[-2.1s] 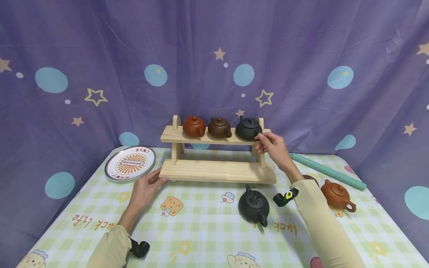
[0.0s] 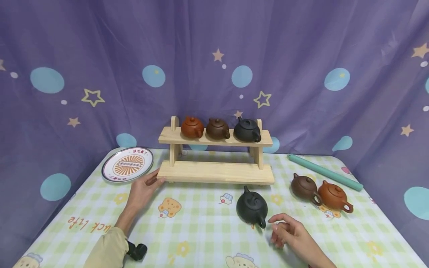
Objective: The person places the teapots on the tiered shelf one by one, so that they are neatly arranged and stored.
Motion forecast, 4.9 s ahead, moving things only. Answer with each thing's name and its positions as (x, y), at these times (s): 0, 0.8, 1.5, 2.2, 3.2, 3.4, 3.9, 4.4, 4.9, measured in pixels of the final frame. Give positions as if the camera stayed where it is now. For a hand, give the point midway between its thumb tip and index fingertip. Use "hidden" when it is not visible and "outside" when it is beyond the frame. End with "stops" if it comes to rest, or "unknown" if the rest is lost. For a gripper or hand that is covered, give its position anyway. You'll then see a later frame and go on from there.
dark green-black clay teapot: (252, 207) (252, 207) (252, 207) (252, 207) (252, 206) (251, 205) (251, 194) (242, 186) (232, 178)
right hand: (266, 222) (260, 225) (254, 224) (254, 225) (255, 222) (256, 221) (256, 211) (249, 203) (237, 195)

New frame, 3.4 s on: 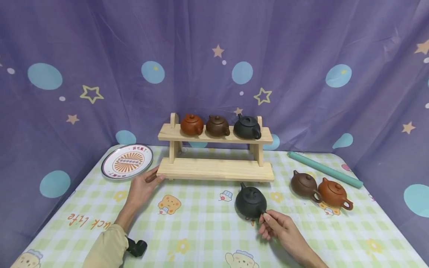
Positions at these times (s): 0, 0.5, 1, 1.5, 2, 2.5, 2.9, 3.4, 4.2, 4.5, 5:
dark green-black clay teapot: (251, 203) (250, 191) (242, 184) (231, 176) (222, 171) (214, 167) (206, 165) (198, 163) (191, 162) stops
right hand: (255, 219) (256, 209) (248, 201) (237, 193) (227, 186) (218, 182) (210, 179) (200, 176) (191, 175) stops

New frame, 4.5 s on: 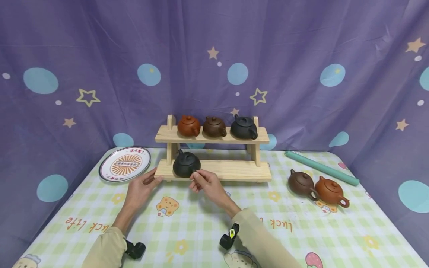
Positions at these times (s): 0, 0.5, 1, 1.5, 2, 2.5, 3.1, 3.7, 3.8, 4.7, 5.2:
right hand: (187, 177) (185, 177) (184, 176) (185, 175) (191, 173) (205, 176) (222, 180) (243, 186) (246, 187) (271, 191) (290, 194)

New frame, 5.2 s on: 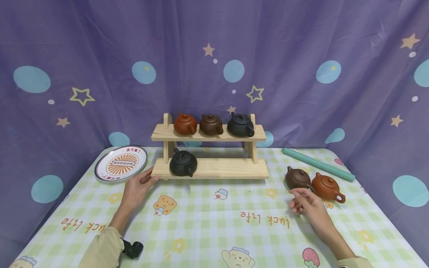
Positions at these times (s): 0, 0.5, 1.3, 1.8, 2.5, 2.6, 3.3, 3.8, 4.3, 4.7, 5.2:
right hand: (287, 191) (303, 191) (312, 188) (311, 188) (308, 189) (308, 189) (305, 190) (305, 191) (305, 191) (306, 191) (302, 190)

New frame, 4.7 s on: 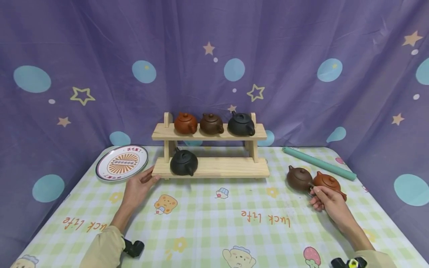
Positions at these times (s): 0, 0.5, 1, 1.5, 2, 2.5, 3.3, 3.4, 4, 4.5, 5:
dark brown clay teapot: (300, 179) (295, 177) (285, 172) (274, 168) (261, 167) (249, 167) (229, 164) (227, 163) (219, 162) (215, 162) (212, 161)
right hand: (307, 190) (303, 189) (295, 185) (283, 181) (270, 179) (258, 177) (237, 173) (235, 172) (226, 170) (222, 170) (219, 170)

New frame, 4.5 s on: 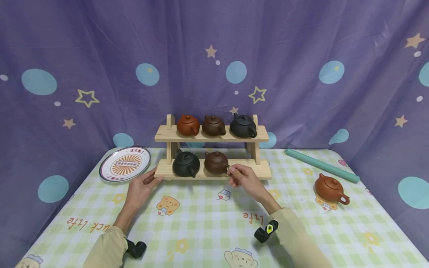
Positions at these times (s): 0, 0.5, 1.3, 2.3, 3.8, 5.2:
right hand: (224, 171) (221, 171) (220, 173) (222, 172) (273, 181) (328, 194)

